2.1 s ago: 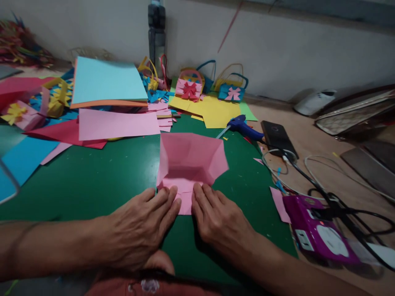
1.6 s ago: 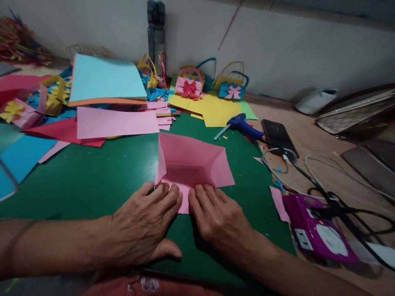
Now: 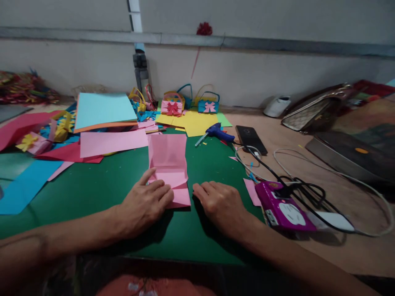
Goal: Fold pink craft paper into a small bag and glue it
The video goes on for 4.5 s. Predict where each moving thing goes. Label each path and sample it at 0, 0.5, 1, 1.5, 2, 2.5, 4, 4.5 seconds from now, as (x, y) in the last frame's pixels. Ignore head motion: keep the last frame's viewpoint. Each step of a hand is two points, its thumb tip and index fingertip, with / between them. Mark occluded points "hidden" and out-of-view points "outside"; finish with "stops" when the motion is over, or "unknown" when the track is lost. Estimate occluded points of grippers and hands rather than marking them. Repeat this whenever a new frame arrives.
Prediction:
pink folded craft paper: (169, 168) (180, 174) (181, 173) (185, 177) (182, 185) (176, 169) (183, 168) (187, 169)
left hand: (166, 196)/(172, 195) (161, 186)/(171, 188) (187, 185)/(176, 197) (187, 188)/(187, 199) (179, 192)/(175, 206) (181, 180)/(162, 200) (180, 186)/(185, 181) (180, 182)/(177, 188)
right hand: (200, 191)/(199, 195) (198, 185)/(201, 185) (192, 184)/(191, 191) (197, 181)/(204, 160) (193, 185)/(200, 153) (194, 182)/(194, 157) (197, 177)/(191, 175) (196, 190)/(192, 191)

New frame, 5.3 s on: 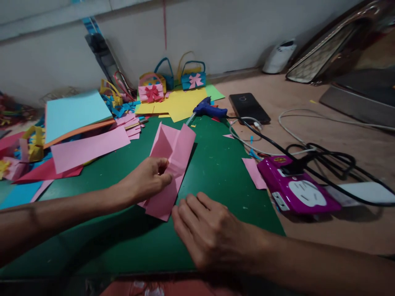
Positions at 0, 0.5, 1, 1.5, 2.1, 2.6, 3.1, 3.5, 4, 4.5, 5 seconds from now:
pink folded craft paper: (170, 166) (174, 162) (182, 161) (179, 162) (179, 163) (178, 163) (176, 163) (177, 163) (178, 161) (178, 158) (175, 158)
left hand: (175, 176)/(170, 179) (173, 172)/(169, 174) (184, 168)/(181, 172) (190, 170)/(184, 175) (199, 174)/(185, 176) (185, 174)/(180, 177) (188, 172)/(177, 172) (189, 173)/(174, 175) (186, 176)/(179, 184) (174, 178)/(176, 183) (173, 178)/(176, 181)
right hand: (182, 224)/(174, 218) (176, 229)/(177, 215) (184, 223)/(188, 217) (188, 221)/(188, 216) (189, 218)/(190, 217) (188, 210)/(190, 192) (190, 201)/(195, 184) (191, 201)/(195, 184) (192, 199)/(197, 185) (197, 176)/(191, 175) (179, 169)/(178, 168)

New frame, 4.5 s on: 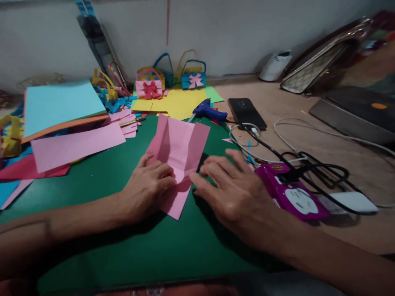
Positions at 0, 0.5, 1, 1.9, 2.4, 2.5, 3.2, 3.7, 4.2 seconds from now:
left hand: (173, 182)/(174, 186) (172, 182)/(174, 185) (173, 184)/(171, 185) (175, 197)/(173, 189) (182, 213)/(174, 190) (184, 216)/(176, 191) (178, 215)/(172, 200) (174, 225)/(164, 211) (191, 228)/(180, 193)
right hand: (199, 183)/(191, 180) (178, 172)/(177, 170) (180, 173)/(183, 173) (182, 183)/(179, 179) (198, 186)/(178, 174) (200, 186)/(180, 176) (198, 188)/(182, 176) (196, 188)/(181, 176) (198, 196)/(188, 182)

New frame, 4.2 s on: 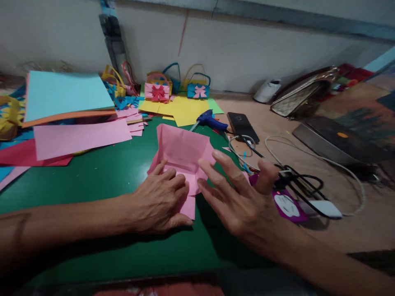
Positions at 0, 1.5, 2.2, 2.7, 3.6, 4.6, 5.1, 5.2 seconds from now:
pink folded craft paper: (183, 165) (183, 163) (177, 169) (180, 169) (178, 169) (189, 180) stops
left hand: (196, 225)/(184, 193) (203, 226)/(187, 189) (183, 246)/(182, 200) (194, 203)/(184, 190) (189, 173)/(169, 185) (198, 183)/(194, 192) (206, 183)/(200, 189) (205, 183)/(201, 189)
right hand: (207, 195)/(197, 183) (201, 209)/(191, 201) (204, 208)/(196, 209) (205, 202)/(191, 195) (214, 210)/(197, 194) (216, 219)/(197, 206) (218, 216)/(199, 207) (218, 216)/(200, 208)

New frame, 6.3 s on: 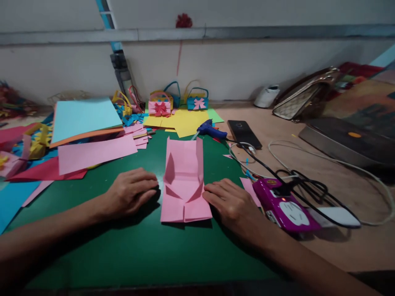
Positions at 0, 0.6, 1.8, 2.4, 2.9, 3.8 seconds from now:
pink folded craft paper: (185, 181) (182, 177) (187, 178) (184, 174) (182, 172) (157, 174)
left hand: (154, 191)/(159, 187) (165, 224)/(167, 202) (165, 224)/(164, 205) (169, 227)/(165, 203) (169, 215)/(170, 203) (132, 206)/(151, 200)
right hand: (211, 196)/(203, 199) (192, 197)/(179, 196) (192, 209)/(177, 199) (204, 228)/(190, 209) (197, 211)/(186, 201) (219, 174)/(219, 180)

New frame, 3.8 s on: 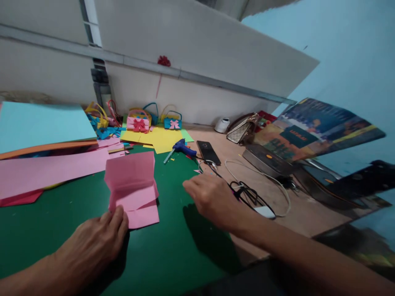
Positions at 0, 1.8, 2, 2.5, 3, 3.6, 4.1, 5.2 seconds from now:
pink folded craft paper: (133, 189) (132, 190) (128, 199) (128, 199) (128, 199) (128, 199) (128, 199) (127, 191)
blue hot glue gun: (183, 148) hidden (217, 132) (228, 140) (227, 146) (226, 153) (187, 196) (137, 213)
yellow paper sheet: (167, 139) hidden (180, 159) (180, 159) (179, 159) (177, 149) stops
left hand: (105, 227)/(126, 217) (107, 206)/(121, 203) (117, 193)/(123, 184) (157, 145)/(159, 140) (157, 146)/(155, 143) (165, 122)/(167, 114) (108, 188)/(121, 185) (93, 204)/(104, 212)

